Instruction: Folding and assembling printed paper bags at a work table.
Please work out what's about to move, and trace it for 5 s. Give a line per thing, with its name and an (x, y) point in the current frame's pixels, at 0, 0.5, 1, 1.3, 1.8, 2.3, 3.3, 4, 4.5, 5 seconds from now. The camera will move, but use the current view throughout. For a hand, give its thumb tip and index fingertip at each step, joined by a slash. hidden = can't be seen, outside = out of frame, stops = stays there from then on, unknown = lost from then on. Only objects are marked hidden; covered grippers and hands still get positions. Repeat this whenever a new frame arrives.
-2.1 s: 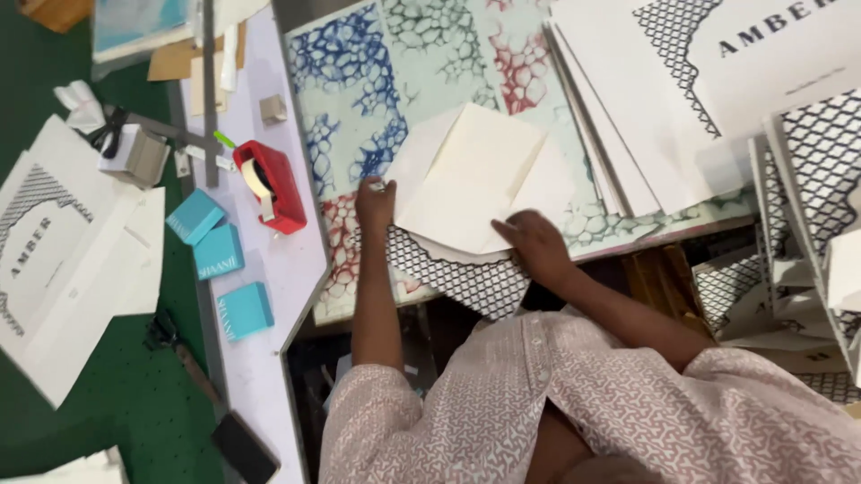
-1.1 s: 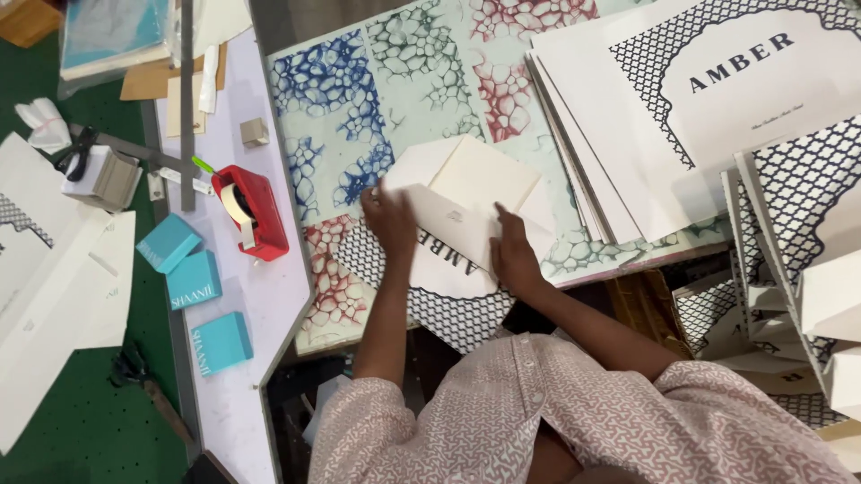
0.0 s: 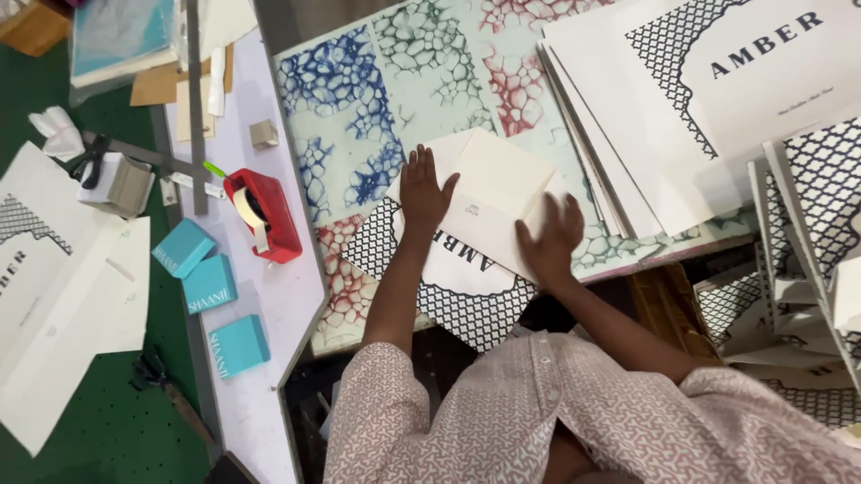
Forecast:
folded white AMBER paper bag: (455, 239) (451, 254) (439, 260) (440, 259) (439, 257) (429, 268) (437, 244) hidden hidden hidden
white AMBER paper bag with lattice print: (733, 83) (733, 83) (733, 83) (733, 83) (733, 83) (733, 83) (733, 83) (733, 83) (733, 83) (699, 102)
left hand: (457, 176)/(426, 150) (447, 185)/(440, 165) (469, 202)/(441, 174) (454, 205)/(432, 183) (458, 209)/(450, 194) (452, 198)/(407, 178) (424, 197)/(396, 187) (489, 259)/(491, 255) (496, 261)/(491, 262) (482, 253)/(483, 244)
right hand: (523, 228)/(542, 200) (505, 228)/(508, 192) (481, 272)/(477, 232) (435, 151)/(426, 149) (444, 194)/(440, 186) (474, 272)/(465, 239) (526, 243)/(522, 213) unknown

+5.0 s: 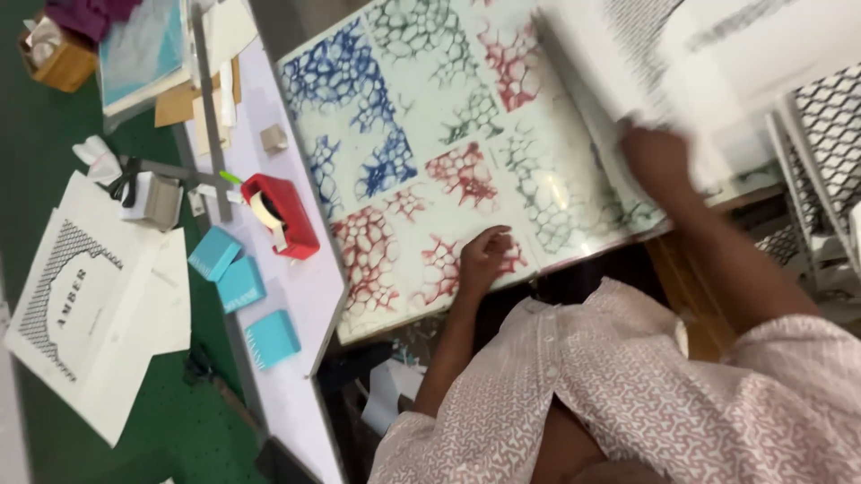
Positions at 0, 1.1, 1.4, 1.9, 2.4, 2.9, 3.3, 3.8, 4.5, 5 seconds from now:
white AMBER paper bag with lattice print: (713, 54) (501, 223) (511, 216) (459, 226) (421, 211) (379, 205) (363, 244) (368, 219) (436, 207) (408, 165)
left hand: (507, 237)/(508, 228) (403, 197)/(354, 159) (409, 206)/(390, 193) (405, 223)/(402, 234) (460, 323)/(446, 281) (471, 322)/(443, 290) (502, 316)/(469, 277) (447, 263)/(416, 241) (467, 250)/(429, 258) (533, 309)/(500, 307)
right hand: (627, 151)/(631, 136) (631, 187)/(626, 177) (639, 182)/(634, 178) (505, 217)/(511, 189) (475, 255)/(499, 235) (514, 319)/(523, 274) (544, 299)/(548, 287) (607, 219)/(608, 213) (636, 132)/(623, 131) (533, 212)/(554, 208)

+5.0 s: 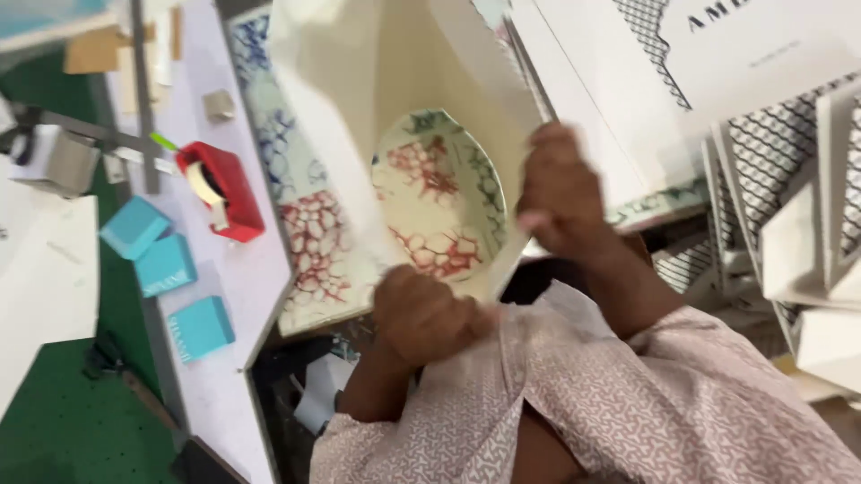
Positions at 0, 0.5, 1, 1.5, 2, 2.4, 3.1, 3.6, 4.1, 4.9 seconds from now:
white AMBER paper bag with lattice print: (410, 141) (442, 172) (356, 202) (435, 192) (444, 194) (411, 153) (429, 165) (426, 170) (427, 178) (439, 182)
left hand: (503, 309)/(471, 304) (561, 304)/(548, 284) (473, 253)/(479, 235) (400, 309)/(371, 291) (390, 288)/(350, 279) (353, 278)/(323, 258) (358, 233)/(320, 220) (378, 230)/(336, 215) (375, 232)/(333, 230) (378, 201)/(333, 194)
right hand: (518, 211)/(535, 212) (497, 282)/(523, 191) (513, 249)/(502, 229) (571, 240)/(550, 209) (557, 202)/(546, 195) (562, 204)/(539, 172) (532, 196)/(537, 190) (482, 131)/(500, 95) (500, 195)/(520, 155) (519, 203)/(533, 171)

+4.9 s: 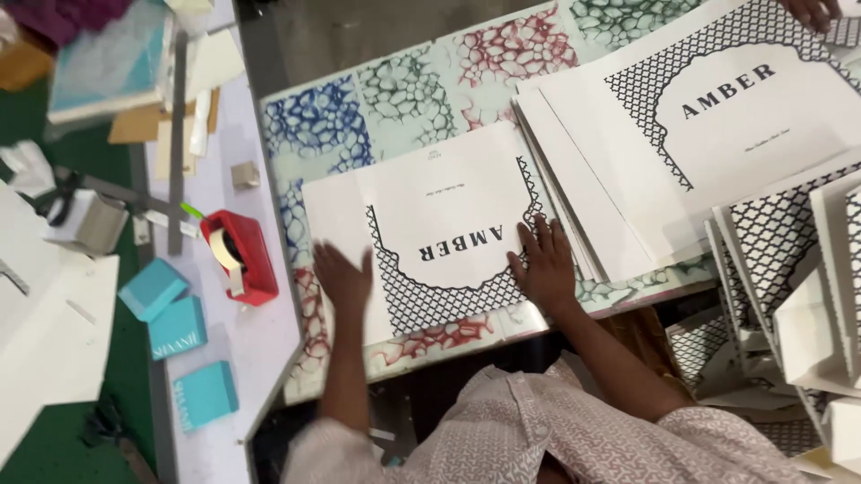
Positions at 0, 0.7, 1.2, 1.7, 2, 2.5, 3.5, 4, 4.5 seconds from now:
white AMBER paper bag with lattice print: (430, 231) (429, 232) (432, 227) (450, 233) (454, 222) (449, 223) (428, 218) (413, 269) (429, 262)
left hand: (368, 248)/(322, 240) (312, 323)/(323, 307) (367, 311)/(361, 307) (398, 237)/(374, 201) (402, 224)/(375, 198) (400, 222)/(388, 194) (336, 259)/(310, 236) (352, 227)/(328, 195) (489, 310)/(440, 258)
right hand: (510, 254)/(524, 223) (522, 235)/(534, 209) (515, 238)/(525, 211) (503, 276)/(508, 241) (498, 259)/(503, 223) (468, 183)/(492, 147) (537, 245)/(552, 223) (535, 230)/(538, 230) (506, 241)/(508, 224)

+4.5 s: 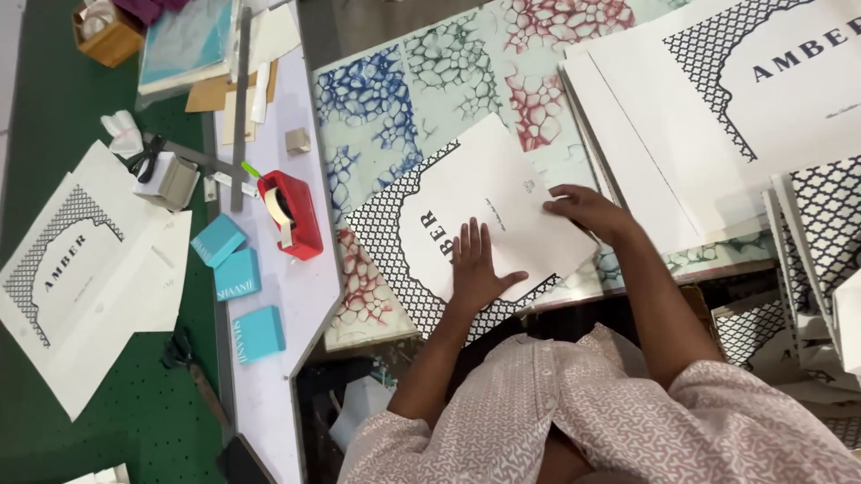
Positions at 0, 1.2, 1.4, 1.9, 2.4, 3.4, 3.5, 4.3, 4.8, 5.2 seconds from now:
white AMBER paper bag with lattice print: (471, 229) (477, 227) (484, 223) (471, 254) (483, 256) (436, 258) (427, 249) (434, 211) (437, 217) (441, 223)
left hand: (527, 277)/(481, 225) (479, 224)/(439, 167) (500, 221)/(448, 165) (446, 245)/(440, 235) (492, 241)/(473, 211) (511, 268)/(509, 253) (530, 272)/(514, 248) (518, 257)/(510, 236) (520, 276)/(513, 265) (515, 276)/(513, 270)
right hand: (547, 209)/(552, 193) (541, 205)/(552, 176) (553, 205)/(548, 166) (484, 312)/(455, 288) (570, 306)/(570, 280) (528, 311)/(525, 292) (518, 303)/(515, 289) (494, 294)/(502, 274) (494, 307)/(496, 301) (528, 283)/(529, 275)

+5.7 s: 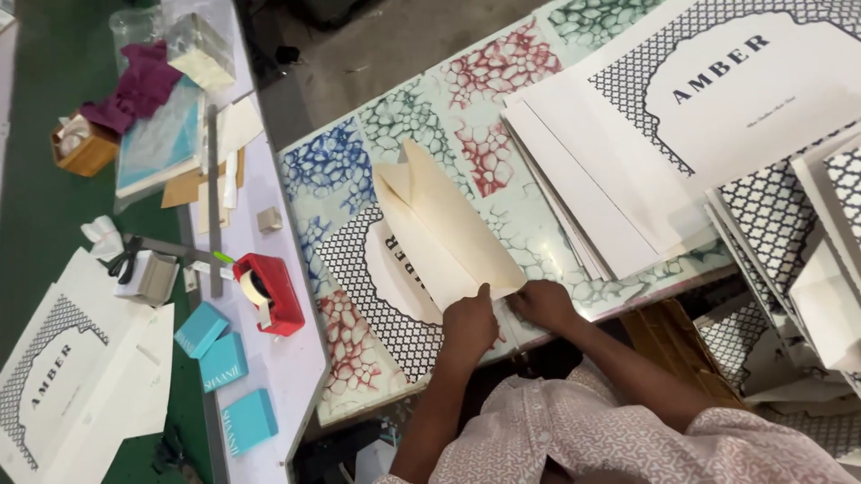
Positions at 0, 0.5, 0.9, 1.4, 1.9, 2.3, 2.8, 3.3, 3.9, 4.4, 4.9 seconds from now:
white AMBER paper bag with lattice print: (420, 262) (423, 269) (415, 261) (421, 266) (414, 263) (431, 258) (427, 273) (429, 267) (434, 276) (469, 319) (493, 293)
left hand: (492, 316)/(485, 287) (499, 326)/(491, 287) (499, 316)/(493, 309) (484, 339)/(480, 343) (478, 343)/(472, 339) (477, 336)/(469, 315) (478, 301)/(463, 274) (458, 298)/(446, 278) (426, 270)/(413, 246) (435, 242)/(431, 234) (453, 216)/(459, 201)
right hand: (510, 296)/(515, 298) (523, 288)/(515, 289) (513, 305)/(490, 290) (515, 309)/(519, 311) (512, 321)/(518, 321) (498, 312)/(498, 291) (474, 283)/(467, 261) (456, 286)/(456, 257) (449, 321)/(445, 281) (457, 269)/(451, 250) (504, 179)/(504, 178)

